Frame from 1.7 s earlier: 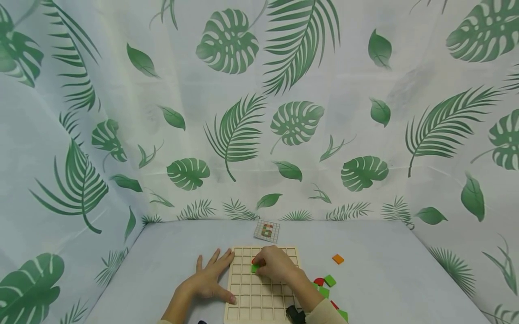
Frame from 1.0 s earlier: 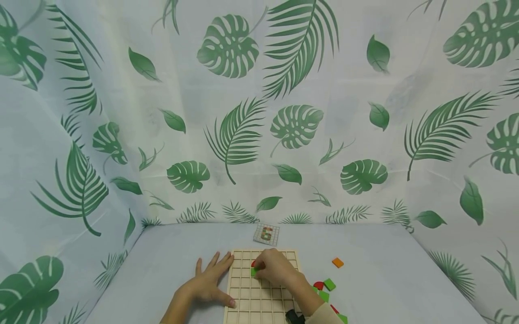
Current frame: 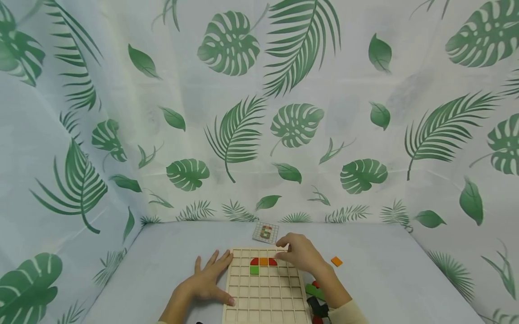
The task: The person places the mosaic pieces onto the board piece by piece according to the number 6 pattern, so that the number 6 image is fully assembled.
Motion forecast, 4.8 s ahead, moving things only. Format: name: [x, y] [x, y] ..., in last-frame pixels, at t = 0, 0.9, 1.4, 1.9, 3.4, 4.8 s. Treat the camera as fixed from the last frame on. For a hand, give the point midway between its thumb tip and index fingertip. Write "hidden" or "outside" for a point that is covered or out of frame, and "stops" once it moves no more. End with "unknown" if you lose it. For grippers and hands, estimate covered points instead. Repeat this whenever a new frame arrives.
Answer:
orange square mosaic tile: [337, 261] [337, 261] [337, 261] [337, 261] [334, 260] [326, 253]
right hand: [284, 251] [314, 240] [325, 242] [336, 249] [341, 260] [331, 255]

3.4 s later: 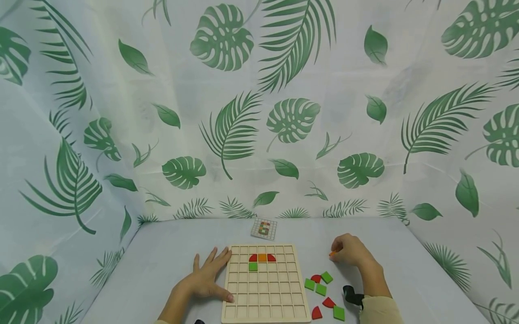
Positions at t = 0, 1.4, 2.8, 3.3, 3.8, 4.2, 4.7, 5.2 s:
orange square mosaic tile: [332, 255] [324, 248] [282, 244] [273, 248] [264, 255] [260, 260] [254, 270] [254, 275]
right hand: [339, 255] [329, 250] [288, 245] [279, 249] [271, 255] [265, 262] [262, 270] [260, 277]

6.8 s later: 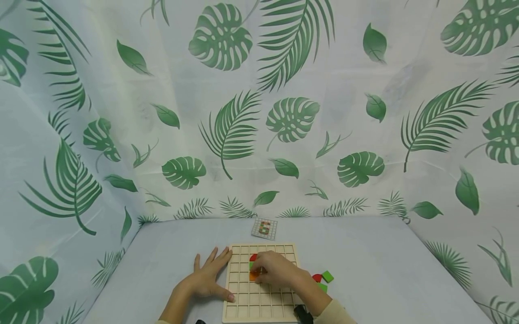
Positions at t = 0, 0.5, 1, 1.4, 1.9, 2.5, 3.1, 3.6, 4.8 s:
green square mosaic tile: [328, 277] [328, 277] [328, 277] [328, 277] [328, 277] [328, 277] [327, 276] [327, 275] [318, 252]
right hand: [261, 276] [282, 251] [305, 246] [324, 252] [331, 264] [334, 273] [335, 277] [336, 276] [324, 253]

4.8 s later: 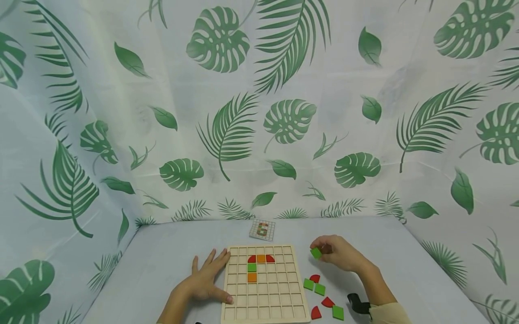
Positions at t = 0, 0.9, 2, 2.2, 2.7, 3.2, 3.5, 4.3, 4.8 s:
green square mosaic tile: [316, 253] [287, 249] [261, 267] [262, 271] [262, 277] stops
right hand: [322, 254] [294, 251] [269, 267] [269, 272] [270, 278] [269, 278] [269, 278] [283, 260] [293, 258]

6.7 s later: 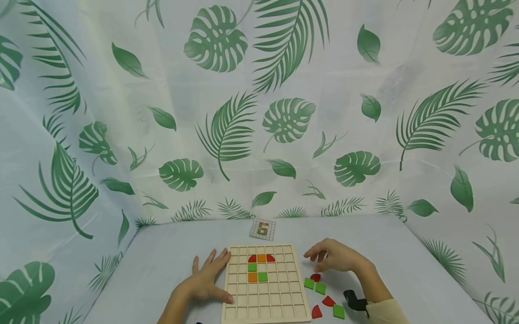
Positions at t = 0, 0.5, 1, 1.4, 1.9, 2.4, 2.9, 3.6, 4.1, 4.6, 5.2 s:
red quarter-circle mosaic tile: [315, 277] [315, 277] [315, 277] [315, 276] [315, 276] [316, 275] [316, 275] [315, 271] [315, 269] [306, 259] [290, 247]
right hand: [317, 263] [317, 269] [321, 274] [321, 277] [321, 277] [324, 275] [322, 275] [323, 274] [323, 271] [310, 259] [295, 247]

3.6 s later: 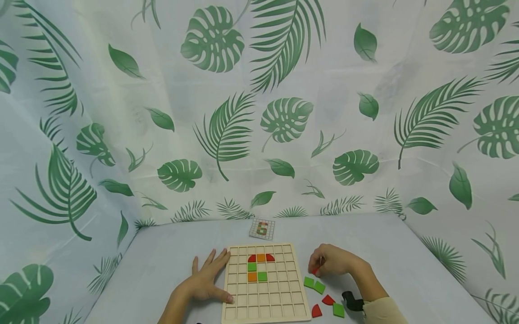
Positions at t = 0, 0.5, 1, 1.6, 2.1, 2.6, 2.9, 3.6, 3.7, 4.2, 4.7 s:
red quarter-circle mosaic tile: [315, 270] [315, 268] [305, 258] [289, 247] [279, 254] [272, 268] [272, 272] [272, 276] stops
right hand: [322, 273] [322, 270] [310, 259] [295, 246] [285, 253] [279, 264] [279, 268] [280, 274] stops

